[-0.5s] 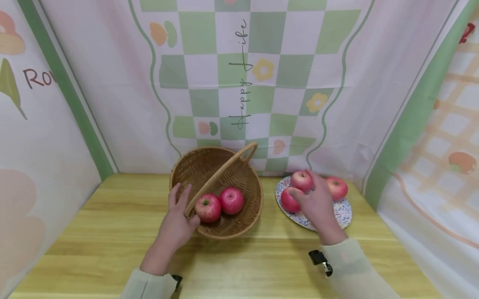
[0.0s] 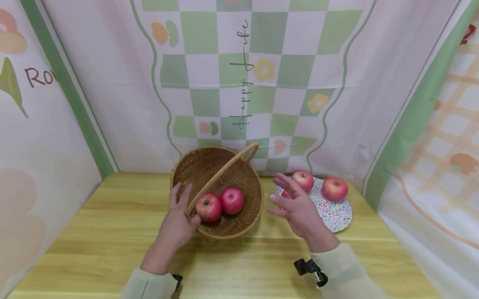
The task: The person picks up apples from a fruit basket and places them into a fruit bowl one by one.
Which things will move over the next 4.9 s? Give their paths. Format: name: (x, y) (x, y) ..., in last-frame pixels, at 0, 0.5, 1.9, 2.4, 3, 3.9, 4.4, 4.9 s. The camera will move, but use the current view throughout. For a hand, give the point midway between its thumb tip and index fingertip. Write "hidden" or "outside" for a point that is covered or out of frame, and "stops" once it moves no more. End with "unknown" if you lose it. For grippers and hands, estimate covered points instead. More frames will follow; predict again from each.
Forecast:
red apple: (209, 208) (209, 208) (208, 207) (207, 209) (207, 210) (206, 212) (219, 203) (228, 205)
right hand: (284, 185) (251, 200) (214, 204) (209, 207) (210, 211) (210, 214) (222, 202) (234, 198)

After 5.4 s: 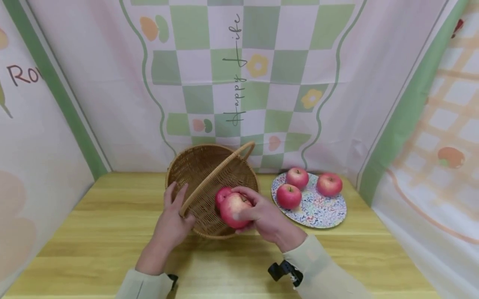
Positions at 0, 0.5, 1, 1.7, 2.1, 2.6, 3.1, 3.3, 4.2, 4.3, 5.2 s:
red apple: (237, 210) (259, 216) (294, 216) (337, 208) (334, 204) stops
right hand: (243, 204) (266, 210) (299, 208) (339, 200) (338, 197) (339, 195) (339, 196) (338, 196) (344, 174) (339, 172) (256, 182)

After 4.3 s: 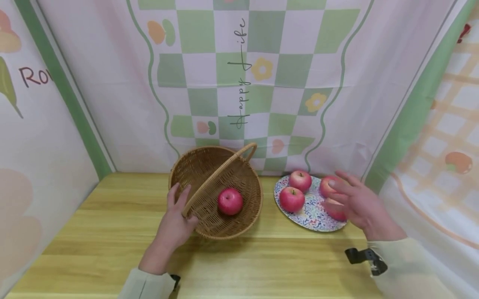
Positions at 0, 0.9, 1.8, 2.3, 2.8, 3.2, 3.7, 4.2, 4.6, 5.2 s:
red apple: (230, 202) (230, 202) (224, 209) (224, 208) (222, 210) (221, 207) (226, 197) (237, 196) (257, 196) (305, 194)
right hand: (342, 176) (259, 185) (237, 200) (232, 206) (227, 210) (227, 207) (233, 196) (244, 191) (267, 191) (317, 189)

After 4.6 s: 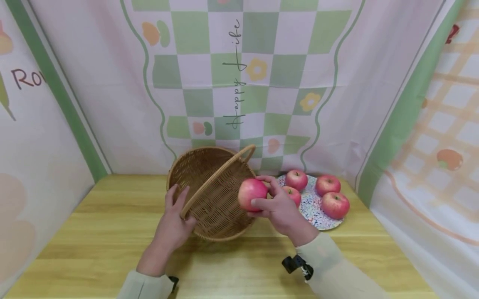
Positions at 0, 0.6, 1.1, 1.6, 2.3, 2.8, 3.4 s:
red apple: (253, 195) (301, 192) (318, 208) (316, 215) (310, 209) stops
right hand: (264, 190) (312, 187) (329, 201) (325, 209) (333, 213) (340, 206) unknown

